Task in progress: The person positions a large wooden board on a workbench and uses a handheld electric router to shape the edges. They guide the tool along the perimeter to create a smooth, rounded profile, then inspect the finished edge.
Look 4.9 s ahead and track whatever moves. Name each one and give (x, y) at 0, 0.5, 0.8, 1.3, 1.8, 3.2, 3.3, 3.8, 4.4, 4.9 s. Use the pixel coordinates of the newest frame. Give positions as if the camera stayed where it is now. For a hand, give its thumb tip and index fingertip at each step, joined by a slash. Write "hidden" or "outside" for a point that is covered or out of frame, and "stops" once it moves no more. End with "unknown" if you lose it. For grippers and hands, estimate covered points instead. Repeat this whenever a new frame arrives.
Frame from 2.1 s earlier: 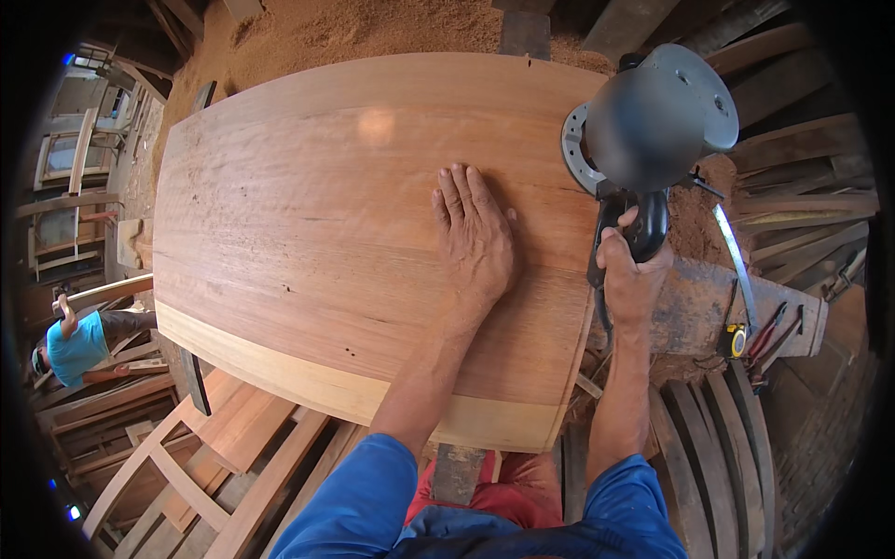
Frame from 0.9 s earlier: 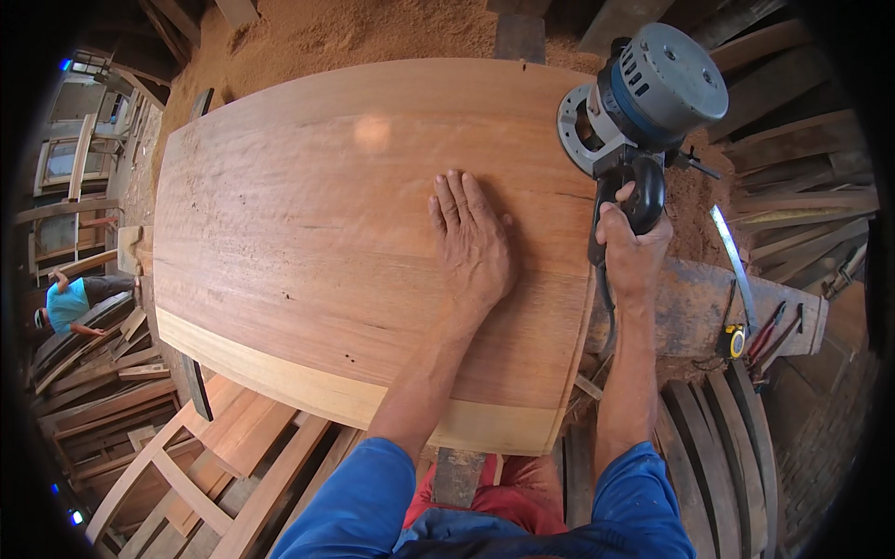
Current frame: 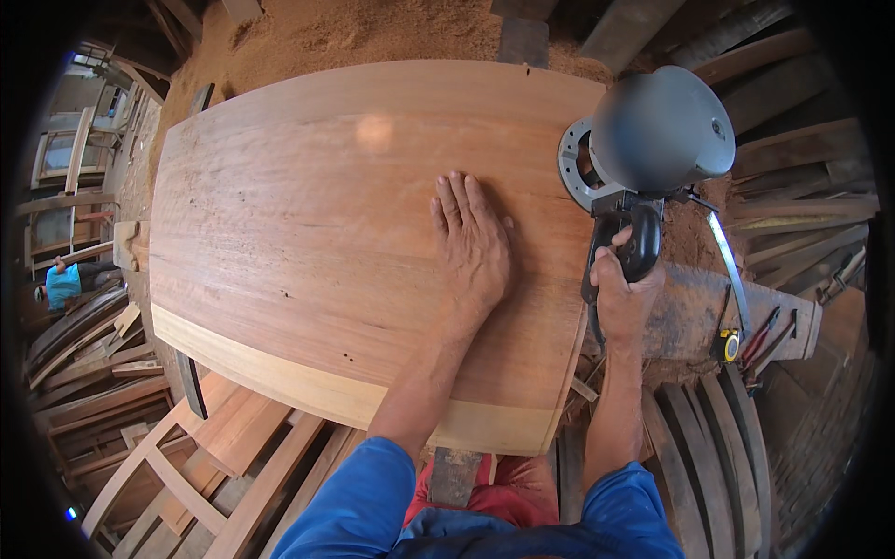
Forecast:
blue and grey electric router: (643, 157) (639, 121) (636, 113) (633, 100) (638, 128) (633, 95) (632, 93) (631, 86) (630, 88) (639, 166)
right hand: (603, 250)/(611, 245) (608, 203)/(615, 197) (609, 192)/(615, 182) (611, 175)/(615, 173) (606, 219)/(614, 216) (609, 167)/(616, 160) (610, 165)/(615, 160) (612, 155)/(615, 152) (610, 161)/(615, 157) (605, 256)/(613, 249)

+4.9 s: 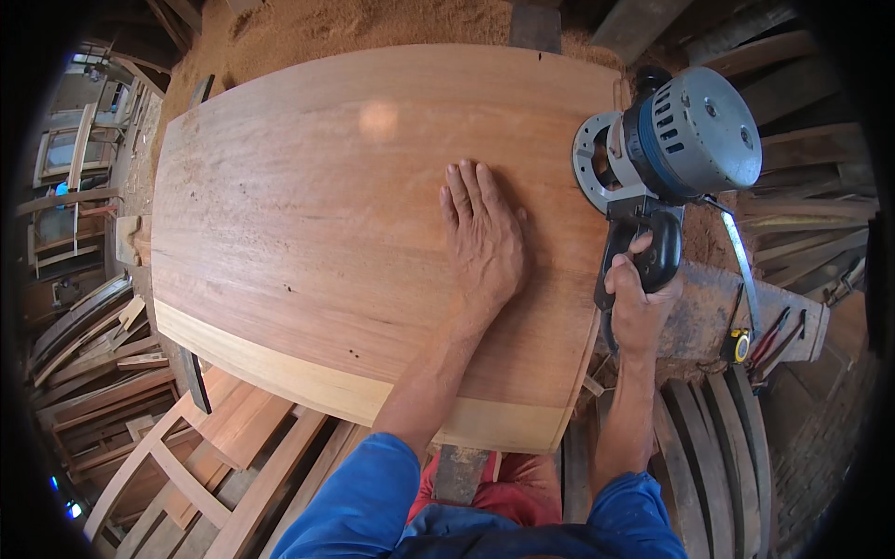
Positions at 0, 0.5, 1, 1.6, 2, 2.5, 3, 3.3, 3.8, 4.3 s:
blue and grey electric router: (657, 161) (650, 82) (649, 68) (648, 63) (648, 73) (652, 79) (648, 47) (683, 70) (775, 343) (696, 477)
right hand: (620, 253)/(629, 246) (629, 155)/(631, 152) (629, 137)/(632, 134) (629, 128)/(633, 128) (628, 145)/(631, 143) (631, 152)/(635, 149) (635, 101)/(637, 98) (680, 110)/(682, 104) (759, 400)/(766, 373) (675, 505)/(682, 488)

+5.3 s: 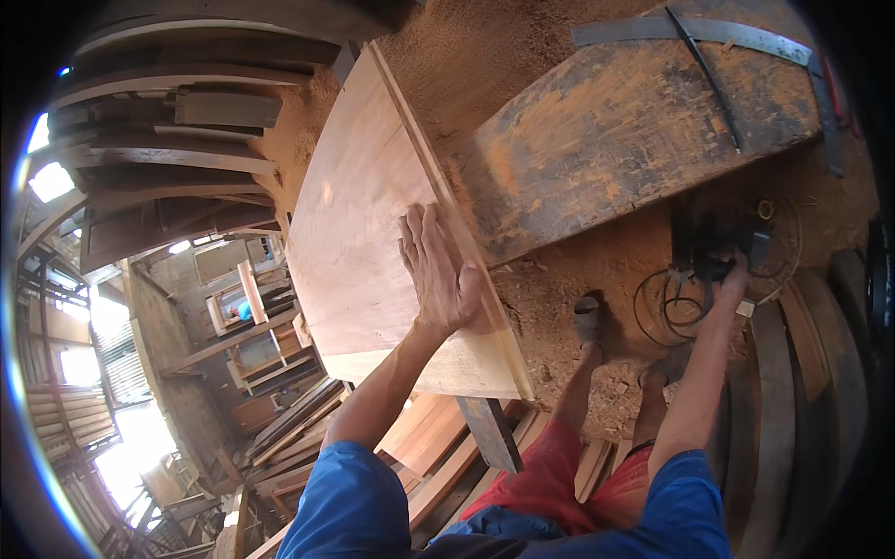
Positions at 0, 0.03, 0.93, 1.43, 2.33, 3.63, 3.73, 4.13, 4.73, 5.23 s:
blue and grey electric router: (713, 240) (714, 237) (695, 244) stops
left hand: (467, 260)/(426, 209) (466, 261)/(425, 210) (450, 266)/(433, 214) (450, 261)/(426, 208) (441, 237)/(420, 195) (429, 256)/(415, 202) (434, 255)/(421, 204) (451, 257)/(438, 207) (516, 270)/(520, 248) (522, 290)/(515, 274)
right hand: (734, 246)/(729, 246) (732, 241)/(727, 241) (697, 266)/(692, 265) (648, 306)/(650, 296) (525, 406)/(531, 402) (598, 376)/(594, 379) (599, 377)/(594, 379) (602, 371)/(599, 370) (537, 333)/(551, 338) (536, 359)/(548, 362)

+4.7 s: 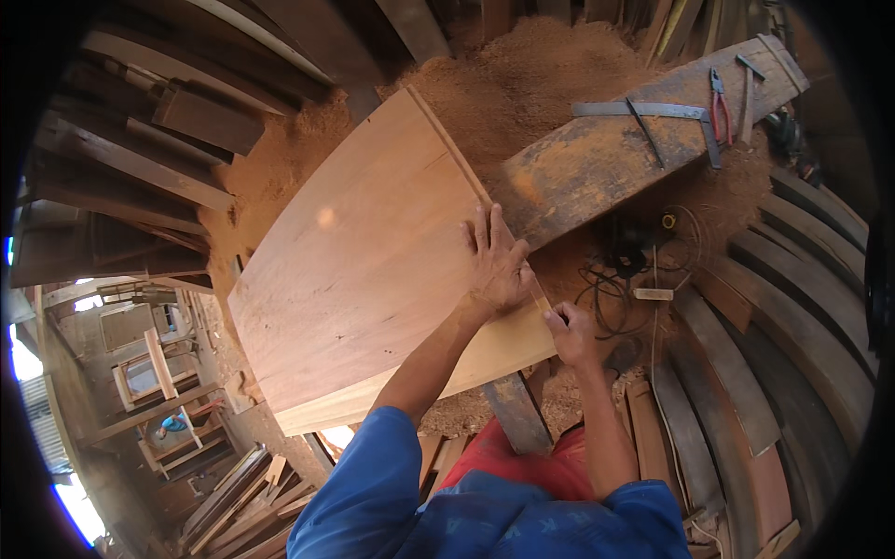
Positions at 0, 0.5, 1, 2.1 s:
metal try square: (664, 110) (664, 110) (664, 110) (637, 271)
left hand: (522, 268)/(521, 253) (528, 283)/(518, 274) (517, 299)/(486, 265) (511, 330)/(493, 292)
right hand: (544, 314)/(550, 320) (542, 339)/(547, 344) (704, 147)/(726, 145) (704, 292)/(695, 274)

